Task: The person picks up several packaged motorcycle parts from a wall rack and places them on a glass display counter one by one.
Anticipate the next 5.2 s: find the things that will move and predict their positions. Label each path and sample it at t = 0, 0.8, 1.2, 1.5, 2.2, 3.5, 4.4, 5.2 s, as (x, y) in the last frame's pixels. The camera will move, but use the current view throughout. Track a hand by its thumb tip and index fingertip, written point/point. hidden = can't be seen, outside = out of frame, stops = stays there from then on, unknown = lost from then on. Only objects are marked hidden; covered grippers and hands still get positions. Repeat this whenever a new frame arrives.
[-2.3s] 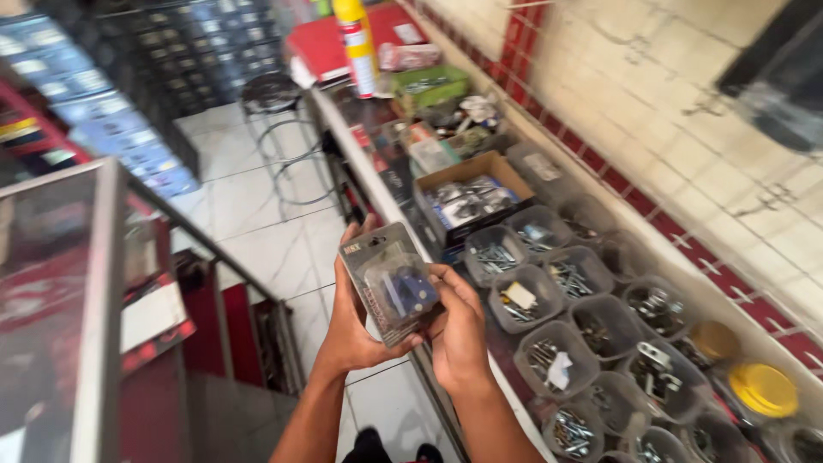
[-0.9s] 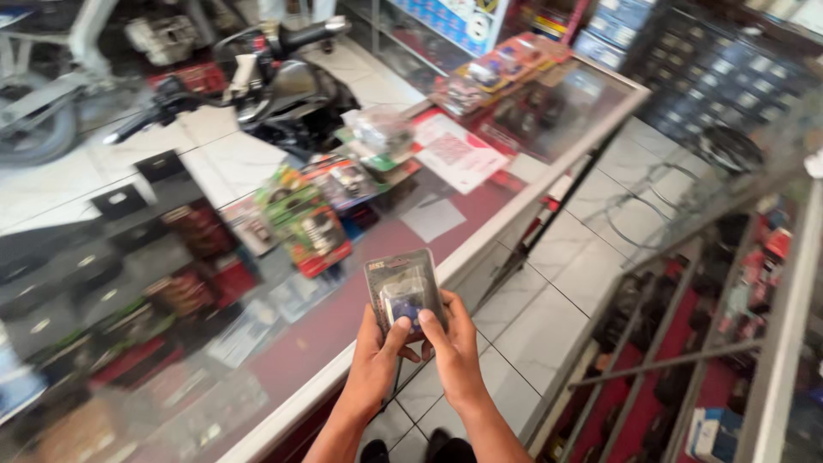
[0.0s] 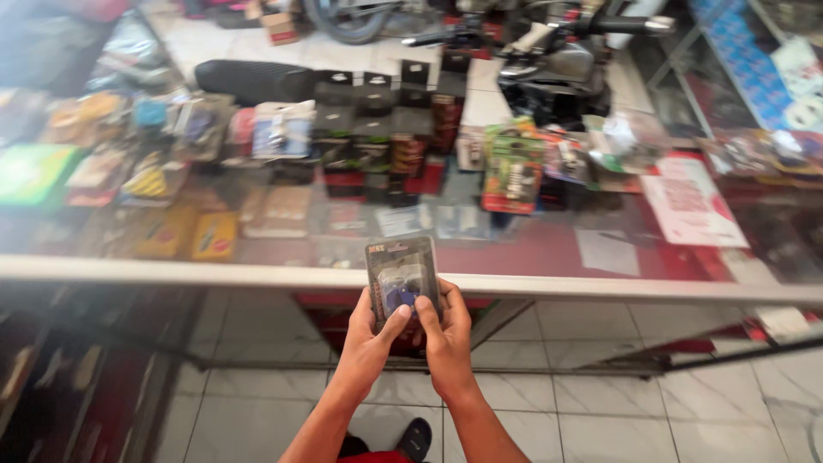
clear blister pack with blue part: (404, 283) outside outside outside outside outside outside hidden
left hand: (404, 307)/(403, 288) outside outside outside outside outside (70, 314)/(84, 284) outside
right hand: (423, 299)/(422, 285) (45, 345)/(28, 340) outside outside outside outside (139, 316)/(165, 296) outside

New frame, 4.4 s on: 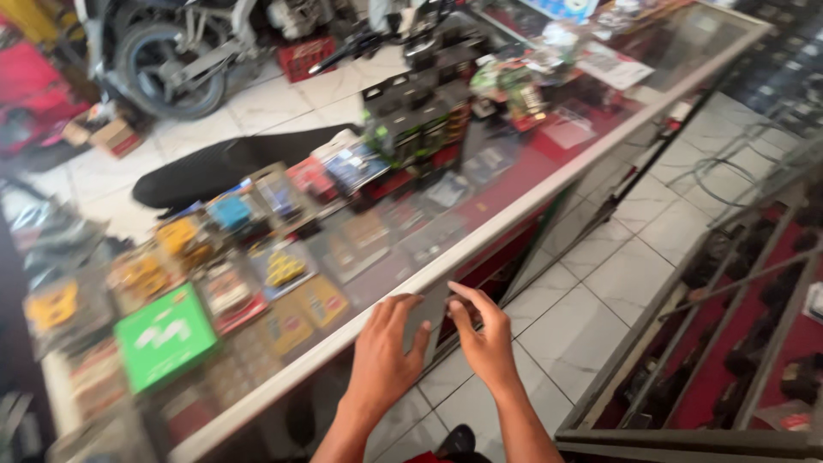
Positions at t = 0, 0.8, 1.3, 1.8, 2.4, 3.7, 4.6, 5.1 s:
left hand: (425, 324)/(417, 298) (647, 386)/(667, 351) (704, 325)/(728, 297) (764, 269)/(786, 247) outside outside outside outside
right hand: (452, 303)/(449, 282) (662, 390)/(694, 371) (720, 338)/(763, 331) (797, 292)/outside outside outside outside outside

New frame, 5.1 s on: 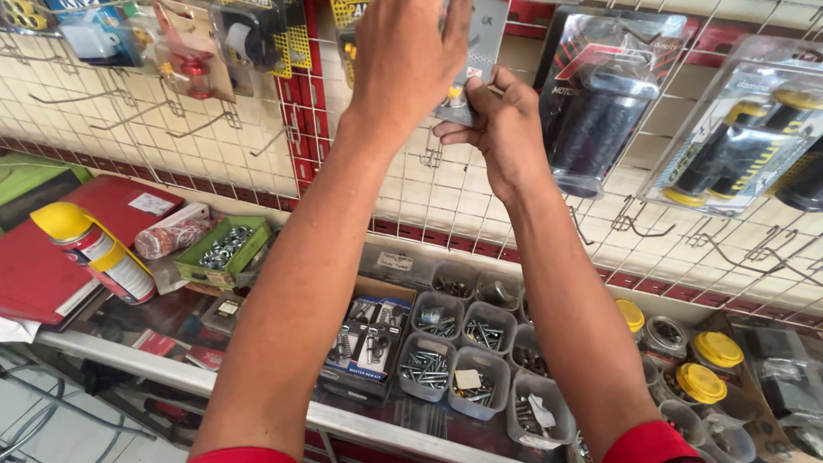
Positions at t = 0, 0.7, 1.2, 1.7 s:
black carded pack with gold part: (473, 59) (500, 43) (475, 173) (441, 369)
left hand: outside outside (463, 208)/(450, 183) (434, 389)/(422, 368)
right hand: (472, 77)/(455, 79) (492, 62)/(478, 64) (491, 191)/(474, 186) (448, 390)/(434, 362)

